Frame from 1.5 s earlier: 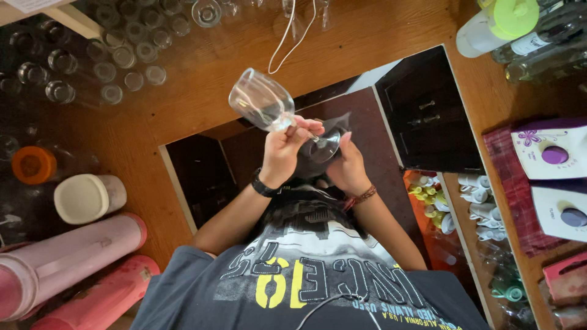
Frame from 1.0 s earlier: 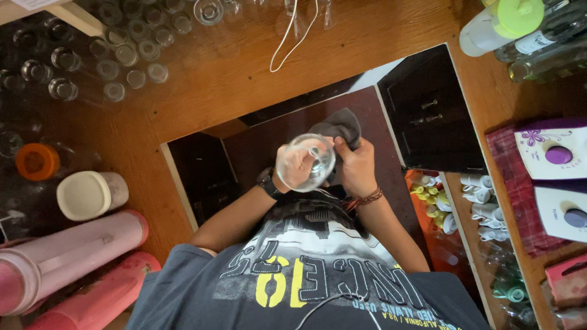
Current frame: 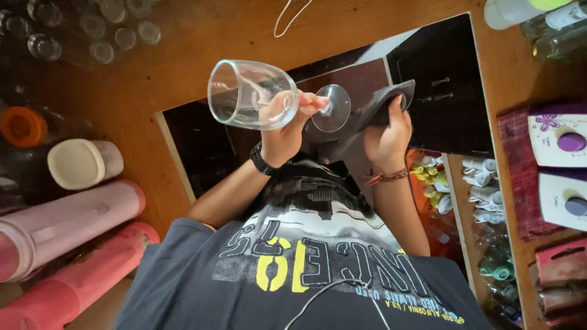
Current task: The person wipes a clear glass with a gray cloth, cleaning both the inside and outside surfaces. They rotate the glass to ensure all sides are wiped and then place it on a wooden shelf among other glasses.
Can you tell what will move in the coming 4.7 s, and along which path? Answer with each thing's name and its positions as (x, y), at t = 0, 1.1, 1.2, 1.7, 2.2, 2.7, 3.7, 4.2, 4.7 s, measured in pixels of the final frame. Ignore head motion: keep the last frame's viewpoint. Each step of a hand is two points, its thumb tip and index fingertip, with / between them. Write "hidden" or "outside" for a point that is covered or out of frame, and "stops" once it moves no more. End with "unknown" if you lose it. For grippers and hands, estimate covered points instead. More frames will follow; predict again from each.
clear wine glass: (280, 101) (286, 97) (288, 102) (292, 114) (289, 101) (293, 96) (287, 74) (288, 85) (298, 99)
gray cloth: (378, 110) (355, 115) (349, 116) (349, 115) (346, 121) (346, 114) (325, 130) (323, 136) (334, 122)
left hand: (310, 108)/(307, 107) (320, 107)/(315, 101) (322, 109)/(316, 102) (327, 116)/(319, 113) (325, 109)/(318, 100) (325, 108)/(312, 97) (315, 100)/(309, 103) (302, 101)/(303, 106) (299, 111)/(308, 112)
right hand: (401, 98)/(385, 95) (370, 106)/(345, 101) (367, 117)/(343, 106) (343, 127)/(339, 117) (343, 125)/(342, 117) (348, 123)/(340, 115) (325, 128)/(323, 119) (319, 144)/(321, 123) (334, 124)/(334, 109)

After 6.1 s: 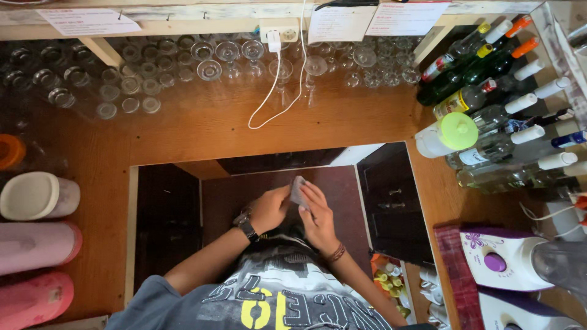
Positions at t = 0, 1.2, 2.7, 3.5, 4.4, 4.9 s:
clear wine glass: (286, 195) (299, 198) (299, 197) (299, 197) (301, 201) (296, 195)
gray cloth: (299, 192) (312, 199) (313, 200) (313, 198) (315, 196) (306, 191)
left hand: (290, 199)/(298, 186) (299, 200)/(300, 195) (302, 201)/(297, 201) (299, 199)/(301, 191) (305, 204)/(309, 196) (296, 198)/(294, 195)
right hand: (302, 207)/(299, 192) (316, 205)/(309, 198) (315, 209)/(312, 198) (317, 206)/(312, 193) (317, 209)/(312, 194) (305, 219)/(304, 196)

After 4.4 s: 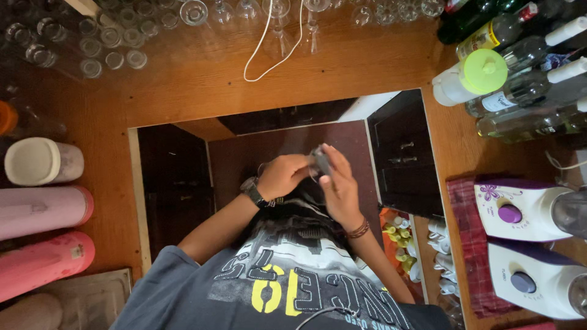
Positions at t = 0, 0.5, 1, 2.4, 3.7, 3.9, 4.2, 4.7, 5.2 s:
clear wine glass: (307, 168) (301, 161) (303, 163) (307, 169) (317, 170) (321, 168) (322, 166) (320, 163) (316, 163)
gray cloth: (321, 163) (312, 158) (317, 162) (325, 175) (332, 175) (333, 176) (333, 174) (343, 165) (320, 181)
left hand: (311, 171)/(315, 163) (301, 164)/(299, 162) (303, 167)/(307, 158) (305, 173)/(305, 164) (312, 175)/(316, 163) (306, 164)/(316, 157) (313, 168)/(316, 159) (307, 164)/(314, 161) (305, 162)/(313, 159)
right hand: (323, 177)/(319, 161) (311, 188)/(309, 164) (321, 172)/(323, 147) (336, 165)/(320, 162) (336, 167)/(326, 165) (340, 165)/(330, 164) (341, 164)/(330, 161) (364, 153)/(351, 152) (324, 179)/(318, 157)

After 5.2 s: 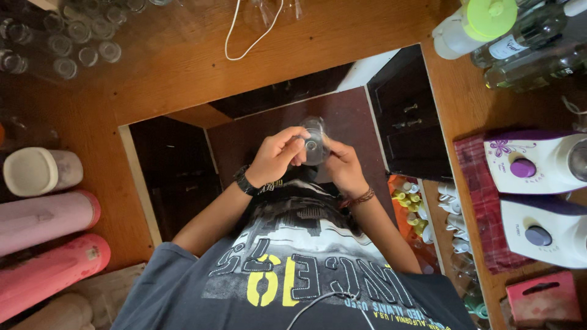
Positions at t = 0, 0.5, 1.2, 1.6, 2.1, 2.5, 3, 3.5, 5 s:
clear wine glass: (312, 142) (319, 153) (326, 149) (327, 149) (323, 152) (318, 153) (312, 154) stops
gray cloth: (318, 160) (318, 162) (324, 166) (324, 165) (322, 166) (317, 165) (311, 159) (307, 156) (306, 162)
left hand: (300, 142)/(308, 138) (313, 150)/(319, 139) (313, 158)/(311, 148) (310, 155)/(311, 146) (317, 168)/(308, 147) (318, 167)/(312, 138) (317, 165)/(309, 138) (316, 165)/(307, 138) (314, 157)/(303, 140)
right hand: (322, 158)/(314, 136) (323, 157)/(318, 141) (323, 153)/(323, 144) (322, 152)/(325, 141) (316, 154)/(318, 144) (317, 155)/(316, 144) (306, 160)/(310, 145) (305, 156)/(307, 139) (302, 157)/(304, 141)

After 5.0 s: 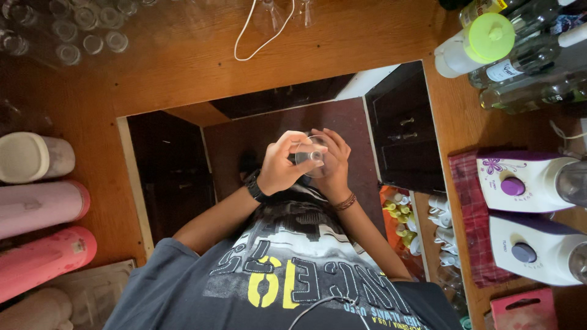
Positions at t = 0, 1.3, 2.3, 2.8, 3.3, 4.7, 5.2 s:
clear wine glass: (315, 156) (297, 139) (297, 147) (302, 146) (303, 146) (313, 164) (303, 156)
gray cloth: (309, 165) (341, 130) (302, 144) (303, 157) (304, 162) (326, 142) (281, 126)
left hand: (319, 161)/(309, 142) (305, 147)/(293, 128) (300, 150)/(296, 129) (296, 148)/(293, 128) (298, 150)/(294, 128) (318, 176)/(315, 153) (299, 155)/(295, 137)
right hand: (305, 160)/(309, 144) (340, 141)/(335, 139) (301, 163)/(303, 138) (313, 155)/(306, 156) (318, 162)/(310, 159) (322, 150)/(320, 146) (321, 149)/(312, 144)

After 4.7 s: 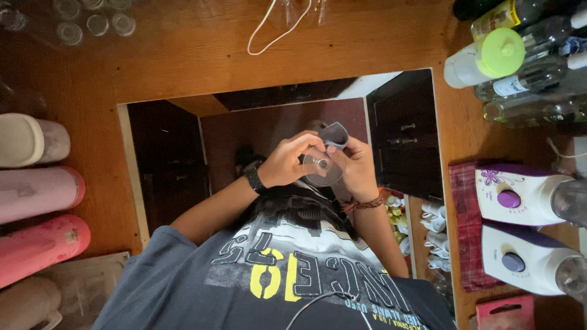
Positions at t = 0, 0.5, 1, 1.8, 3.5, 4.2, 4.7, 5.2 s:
clear wine glass: (320, 160) (309, 152) (312, 141) (382, 24) outside outside outside outside
gray cloth: (332, 139) (290, 120) (288, 107) (212, 93) (242, 101) (240, 107) stops
left hand: (324, 173)/(322, 149) (306, 150)/(303, 132) (296, 137)/(292, 116) (216, 102)/(206, 94) (233, 114)/(199, 100) (234, 115)/(201, 101) (234, 116)/(207, 102) (231, 113)/(210, 100)
right hand: (328, 147)/(326, 143) (328, 146)/(318, 140) (325, 135)/(321, 135) (414, 11)/(411, 12) outside outside outside outside

